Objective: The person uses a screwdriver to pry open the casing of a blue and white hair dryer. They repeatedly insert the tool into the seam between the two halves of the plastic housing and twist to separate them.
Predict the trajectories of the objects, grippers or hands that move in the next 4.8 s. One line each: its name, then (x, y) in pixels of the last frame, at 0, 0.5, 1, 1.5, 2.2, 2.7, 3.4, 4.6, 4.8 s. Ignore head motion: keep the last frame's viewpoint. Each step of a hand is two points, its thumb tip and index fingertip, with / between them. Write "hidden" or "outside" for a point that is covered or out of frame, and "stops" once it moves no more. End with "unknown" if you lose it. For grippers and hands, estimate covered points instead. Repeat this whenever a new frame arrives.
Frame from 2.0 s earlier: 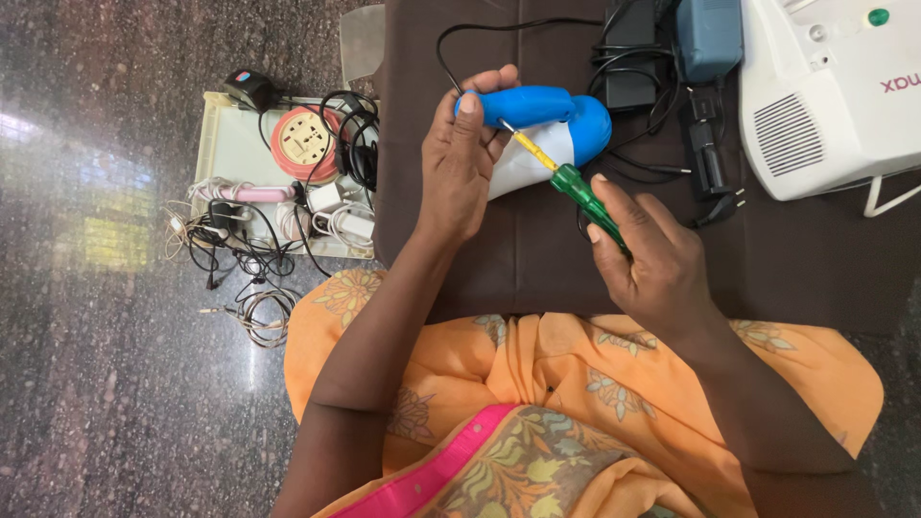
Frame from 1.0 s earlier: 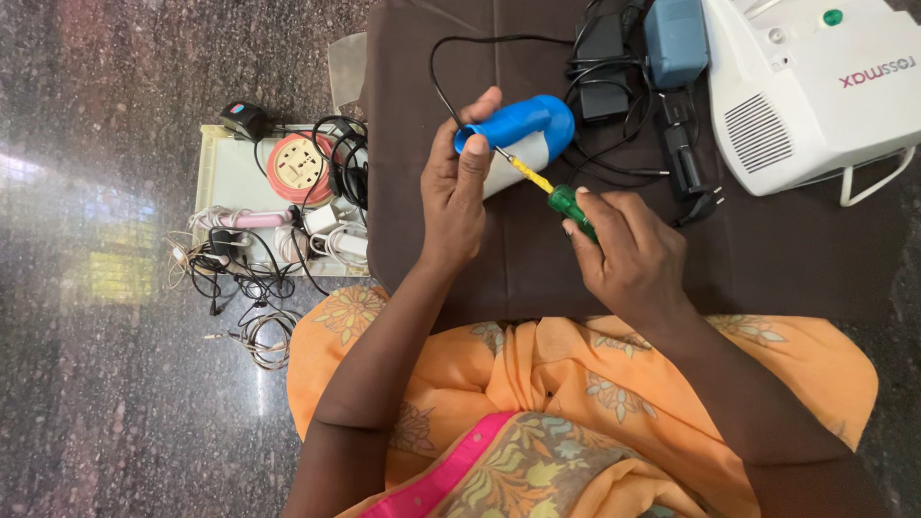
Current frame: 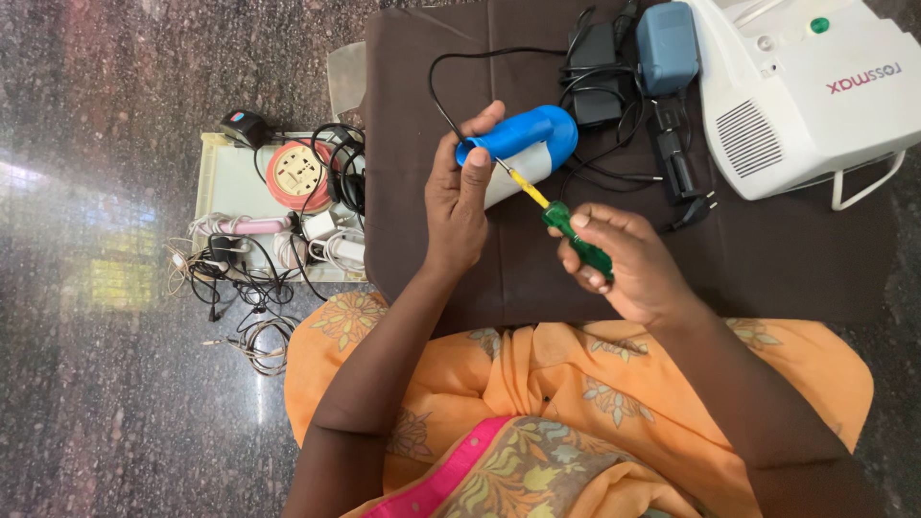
green and yellow screwdriver: (555, 213) (565, 208) (551, 215) (549, 214) (546, 198) (553, 204) (550, 206) (550, 199) (559, 190)
left hand: (477, 153)/(491, 121) (482, 153)/(491, 120) (480, 152)/(491, 118) (475, 151)/(487, 120) (453, 145)/(468, 114) (464, 151)/(475, 118) (460, 150)/(472, 119) (460, 148)/(470, 118) (469, 152)/(474, 119)
right hand: (578, 221)/(563, 233) (568, 230)/(593, 205) (555, 254)/(563, 202) (571, 224)/(550, 217) (587, 211)/(567, 200) (583, 219)/(570, 209) (579, 226)/(576, 206) (572, 229)/(572, 205) (587, 202)/(579, 192)

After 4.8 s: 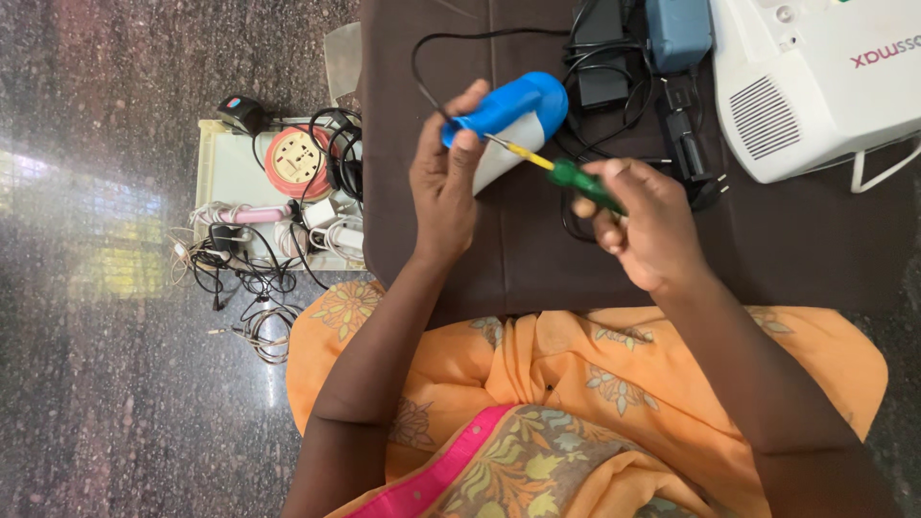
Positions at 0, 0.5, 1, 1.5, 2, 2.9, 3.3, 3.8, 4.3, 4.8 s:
blue and white hair dryer: (512, 122) (517, 121) (514, 126) (518, 139) (521, 140) (505, 154) (503, 159) (564, 148) (567, 148) (535, 150)
green and yellow screwdriver: (563, 173) (541, 190) (597, 178) (613, 160) (592, 167) (674, 170) (501, 131) (598, 73) (622, 112) (632, 184)
left hand: (468, 133)/(474, 98) (456, 130)/(464, 94) (447, 128)/(453, 88) (429, 123)/(448, 95) (442, 129)/(459, 100) (486, 135)/(446, 75) (547, 207)/(509, 145) (532, 219)/(531, 127) (531, 220)/(528, 127) (549, 173)/(495, 95)
right hand: (592, 185)/(585, 174) (559, 237)/(560, 191) (631, 200)/(624, 170) (638, 181)/(645, 154) (617, 201)/(610, 183) (630, 189)/(639, 164) (480, 167)/(492, 103) (537, 102)/(566, 78) (566, 135)/(580, 100) (586, 204)/(592, 162)

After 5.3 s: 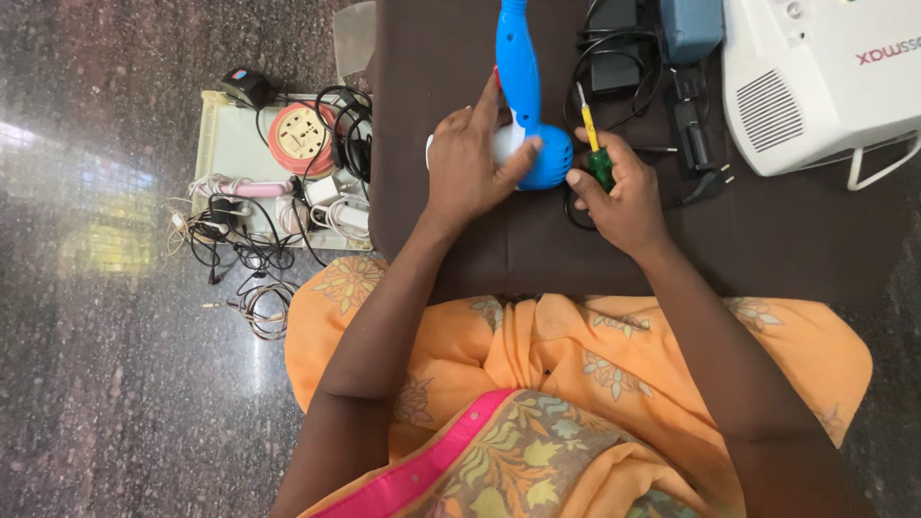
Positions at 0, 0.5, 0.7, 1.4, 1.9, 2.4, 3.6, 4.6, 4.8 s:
blue and white hair dryer: (524, 129) (530, 123) (529, 124) (531, 121) (532, 120) (525, 110) (511, 116) (513, 129) (521, 129)
green and yellow screwdriver: (597, 155) (600, 143) (601, 141) (604, 140) (602, 140) (600, 143) (593, 132) (566, 180) (576, 170)
left hand: (542, 142)/(491, 64) (560, 175)/(495, 62) (553, 146)/(497, 62) (551, 134)/(498, 64) (552, 133)/(498, 64) (546, 126)/(469, 55) (507, 102)/(498, 88) (508, 123)/(494, 90) (516, 129)/(499, 92)
right hand: (567, 173)/(579, 134) (578, 158)/(587, 115) (577, 155)/(588, 111) (584, 155)/(591, 111) (584, 153)/(591, 112) (585, 162)/(589, 116) (581, 157)/(599, 103) (575, 207)/(573, 170) (588, 195)/(589, 168)

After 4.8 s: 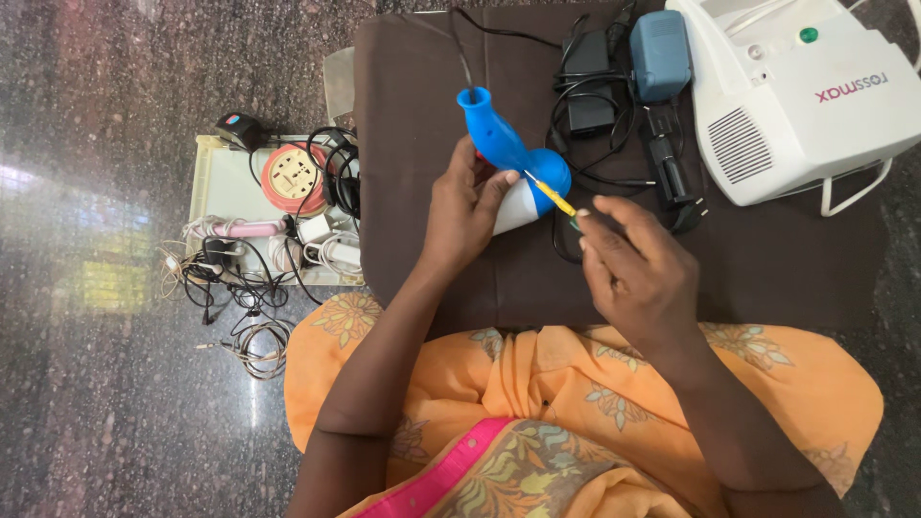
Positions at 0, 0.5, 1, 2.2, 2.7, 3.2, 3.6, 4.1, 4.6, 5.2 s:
blue and white hair dryer: (518, 173) (515, 172) (501, 163) (501, 163) (500, 164) (504, 170) (510, 175) (509, 172) (511, 173) (532, 171)
green and yellow screwdriver: (574, 216) (574, 209) (566, 204) (559, 219) (564, 213) (605, 234) outside (585, 225) (575, 213) (595, 227)
left hand: (513, 173)/(496, 137) (509, 172)/(488, 138) (494, 163)/(469, 131) (497, 165)/(454, 117) (497, 163)/(468, 122) (500, 168)/(471, 123) (502, 166)/(481, 120) (494, 164)/(474, 119) (501, 165)/(481, 125) (535, 179)/(506, 131)
right hand: (587, 239)/(587, 215) (616, 254)/(612, 229) (612, 251)/(609, 218) (580, 274)/(591, 223) (591, 255)/(587, 217) (630, 261)/(623, 231) (902, 180)/(913, 121) (608, 261)/(606, 221) (595, 242)/(588, 214) (599, 261)/(602, 233)

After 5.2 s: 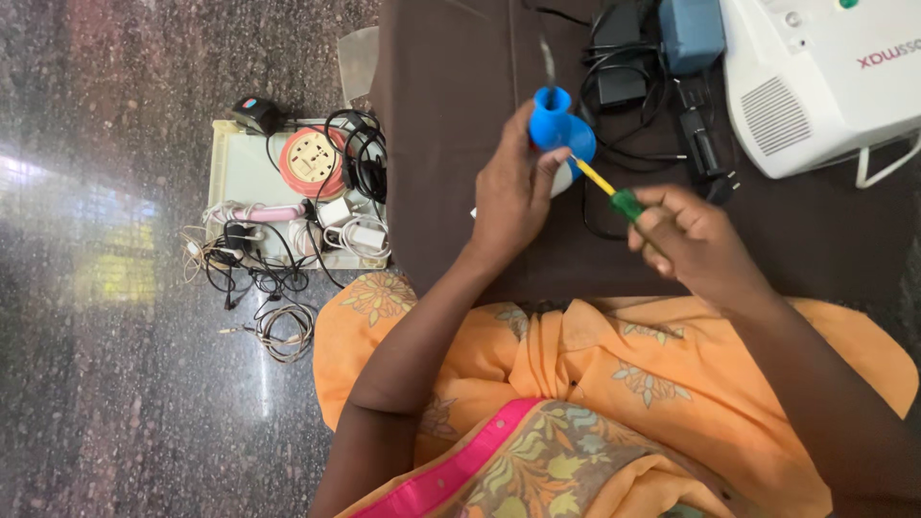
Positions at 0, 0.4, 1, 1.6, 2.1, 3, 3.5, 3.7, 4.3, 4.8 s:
blue and white hair dryer: (560, 142) (556, 145) (556, 145) (547, 142) (547, 141) (493, 117) (501, 124) (507, 126) stops
green and yellow screwdriver: (623, 201) (632, 180) (624, 191) (610, 191) (603, 200) (569, 143) (565, 169) (578, 166) stops
left hand: (563, 150)/(534, 101) (556, 146)/(526, 97) (557, 150)/(527, 99) (545, 142)/(513, 91) (544, 143)/(513, 93) (489, 118)/(457, 74) (495, 121)/(463, 78) (503, 125)/(470, 81) (512, 128)/(481, 80) (503, 124)/(470, 81)
right hand: (628, 236)/(629, 208) (654, 201)/(663, 177) (638, 208)/(648, 198) (618, 226)/(627, 179) (609, 238)/(607, 182) (576, 160)/(574, 127) (576, 188)/(573, 162) (585, 181)/(592, 158) (593, 182)/(592, 171) (589, 194)/(598, 161)

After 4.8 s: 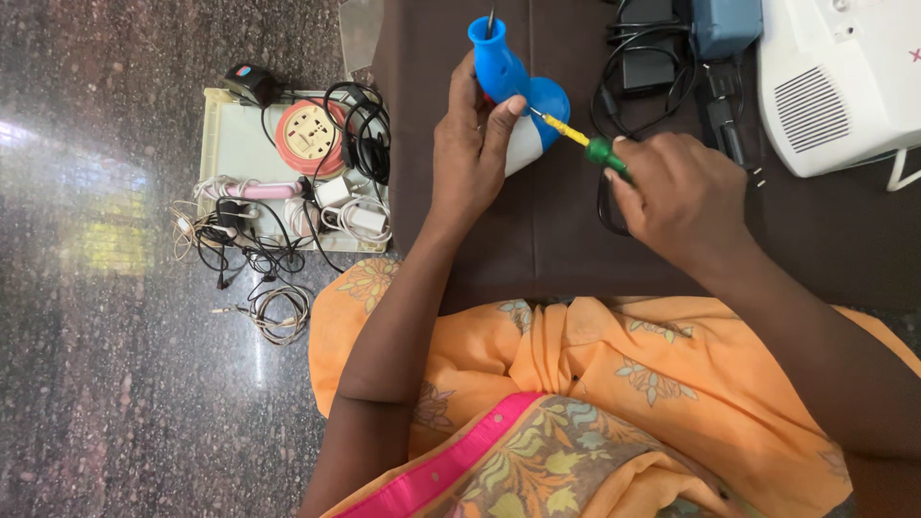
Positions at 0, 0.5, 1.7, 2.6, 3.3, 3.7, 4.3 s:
blue and white hair dryer: (522, 101) (522, 102) (530, 108) (539, 117) stops
green and yellow screwdriver: (599, 150) (631, 162) (598, 148) (607, 156) (619, 155) (610, 159) (603, 167)
left hand: (516, 97)/(482, 47) (516, 98)/(482, 46) (534, 105)/(502, 52) (544, 121)/(516, 47) stops
right hand: (606, 177)/(617, 142) (635, 194)/(634, 173) (611, 154)/(591, 142) (618, 189)/(624, 131) (633, 179)/(648, 141) (628, 195)/(627, 146) (616, 197)/(618, 154)

